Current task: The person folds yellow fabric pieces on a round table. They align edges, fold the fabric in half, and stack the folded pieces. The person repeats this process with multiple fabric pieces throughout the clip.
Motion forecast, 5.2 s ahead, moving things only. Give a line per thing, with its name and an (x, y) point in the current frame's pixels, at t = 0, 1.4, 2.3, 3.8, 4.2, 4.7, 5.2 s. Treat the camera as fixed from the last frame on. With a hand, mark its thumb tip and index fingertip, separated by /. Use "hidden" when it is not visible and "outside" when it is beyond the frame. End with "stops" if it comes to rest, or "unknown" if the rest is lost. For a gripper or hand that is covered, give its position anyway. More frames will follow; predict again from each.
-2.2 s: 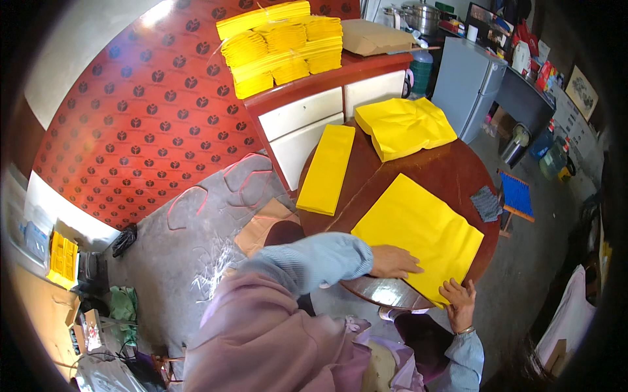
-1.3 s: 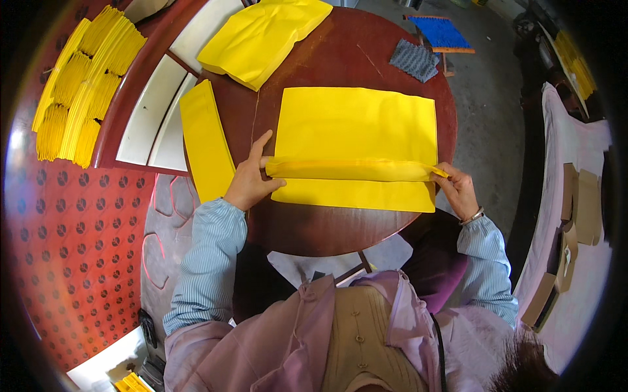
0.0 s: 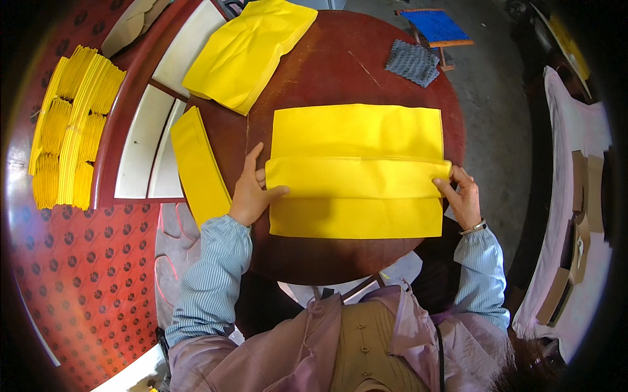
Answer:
yellow fabric piece with a pink stitched seam: (357, 154) (359, 146) (358, 146) (357, 180) (355, 183) (352, 185) (350, 187)
left hand: (285, 189)/(260, 146) (339, 172)/(310, 142) (307, 174)/(277, 155) (322, 152)/(339, 130) (324, 180)/(333, 153) (321, 186)/(333, 164) (281, 197)/(287, 189)
right hand: (435, 179)/(443, 178) (437, 167)/(445, 156) (409, 175)/(416, 149) (412, 159)/(425, 132) (438, 185)/(440, 155) (429, 201)/(433, 188) (429, 198)/(428, 191)

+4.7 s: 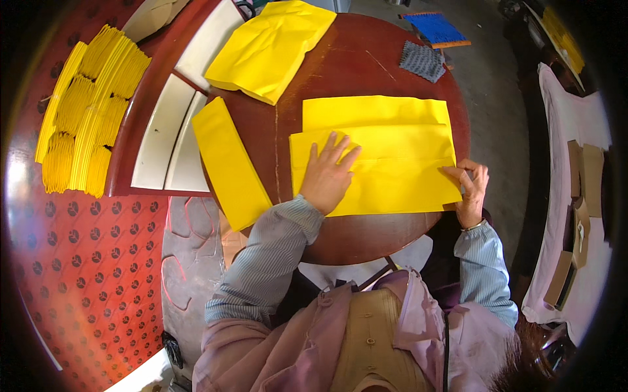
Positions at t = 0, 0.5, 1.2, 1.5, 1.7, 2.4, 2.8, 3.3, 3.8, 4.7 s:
yellow fabric piece with a pink stitched seam: (375, 170) (374, 171) (373, 171) (376, 169) (378, 170) (375, 155) stops
left hand: (346, 171)/(357, 150) (310, 181)/(315, 174) (286, 154)/(278, 138) (282, 155)/(278, 139) (285, 171)/(297, 158) (294, 159)/(299, 146) (313, 177)/(290, 142) (308, 176)/(275, 147) (310, 174)/(274, 146) (330, 173)/(319, 145)
right hand: (443, 183)/(447, 170) (443, 180)/(442, 174) (445, 184)/(447, 172) (445, 186)/(445, 175) (441, 186)/(443, 174) (449, 166)/(445, 159) (448, 157)/(444, 154) (447, 155)/(447, 158) (446, 156)/(451, 158) (446, 155)/(449, 153)

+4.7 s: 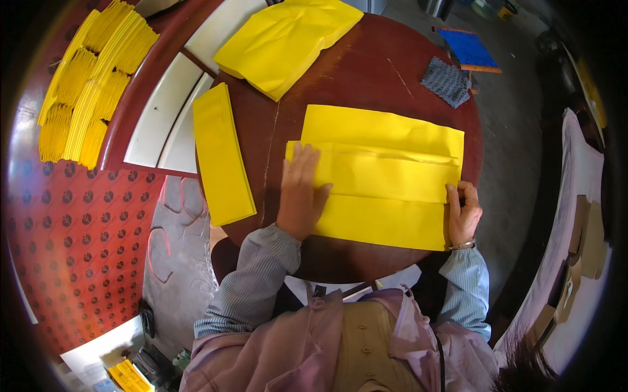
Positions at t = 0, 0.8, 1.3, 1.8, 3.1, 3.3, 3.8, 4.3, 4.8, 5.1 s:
left hand: (323, 184)/(316, 153) (302, 194)/(303, 163) (303, 194)/(300, 177) (300, 183)/(297, 170) (299, 177)/(273, 150) (297, 176)/(281, 144) (347, 168)/(350, 145) (370, 174)/(357, 139) (358, 166)/(341, 131) (345, 165)/(330, 131)
right hand: (451, 188)/(454, 186) (448, 212)/(451, 200) (448, 197)/(450, 187) (451, 199)/(452, 196) (448, 188)/(451, 191) (448, 187)/(451, 191) (448, 184)/(450, 186) (450, 185)/(456, 183) (403, 176)/(413, 147) (424, 176)/(435, 150)

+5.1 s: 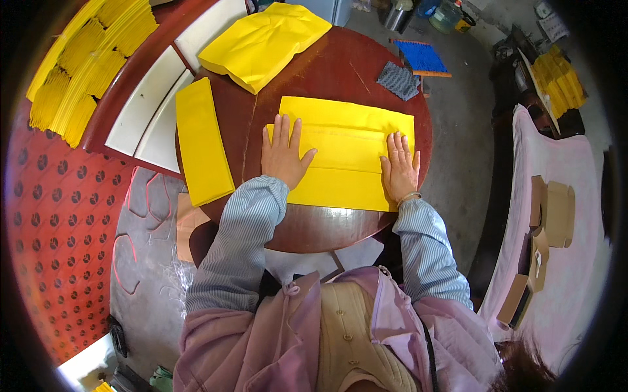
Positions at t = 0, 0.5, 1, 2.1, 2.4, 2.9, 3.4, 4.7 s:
left hand: (312, 150)/(299, 121) (313, 164)/(307, 158) (307, 163)/(302, 158) (292, 167)/(291, 160) (294, 167)/(300, 155) (309, 174)/(323, 162) (308, 174)/(320, 164) (294, 182)/(287, 179)
right hand: (382, 157)/(390, 136) (353, 168)/(352, 161) (364, 170)/(367, 167) (376, 175)/(378, 171) (388, 170)/(390, 169) (373, 169)/(370, 161) (391, 181)/(393, 166) (382, 176)/(387, 175)

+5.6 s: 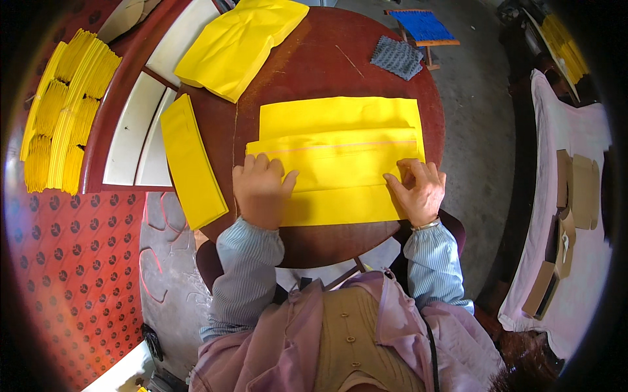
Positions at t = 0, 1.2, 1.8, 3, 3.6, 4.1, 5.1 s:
yellow fabric piece with a pink stitched seam: (334, 161) (337, 161) (333, 157) (281, 135) (300, 131) (302, 126) (302, 177)
left hand: (289, 174)/(282, 162) (323, 173)/(281, 138) (302, 195)/(279, 176) (285, 152)/(263, 120) (299, 164)/(288, 135) (303, 158)/(287, 127) (281, 173)/(284, 169)
right hand: (389, 175)/(403, 166) (372, 159)/(391, 127) (353, 136)/(352, 118) (322, 159)/(304, 135) (328, 168)/(314, 151) (327, 165)/(319, 152) (327, 170)/(326, 168)

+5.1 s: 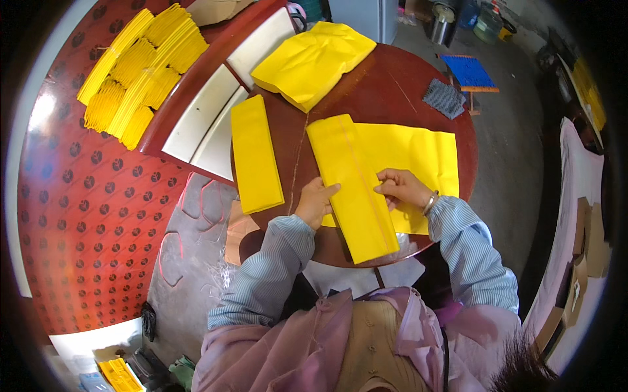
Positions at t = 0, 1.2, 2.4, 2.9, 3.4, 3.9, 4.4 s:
yellow fabric piece with a pink stitched seam: (353, 188) (268, 155) (268, 152) (266, 153) (265, 154) (270, 159) (263, 154)
left hand: (336, 181)/(337, 180) (250, 150)/(257, 148) (244, 146)/(241, 146) (278, 161)/(263, 136) (286, 171)/(270, 140) (288, 176)/(275, 143) (247, 177)/(239, 165)
right hand: (376, 185)/(374, 184) (288, 160)/(286, 153) (281, 143)/(289, 153) (279, 141)/(286, 151) (266, 135)/(267, 128) (253, 124)/(245, 117) (285, 152)/(288, 132)

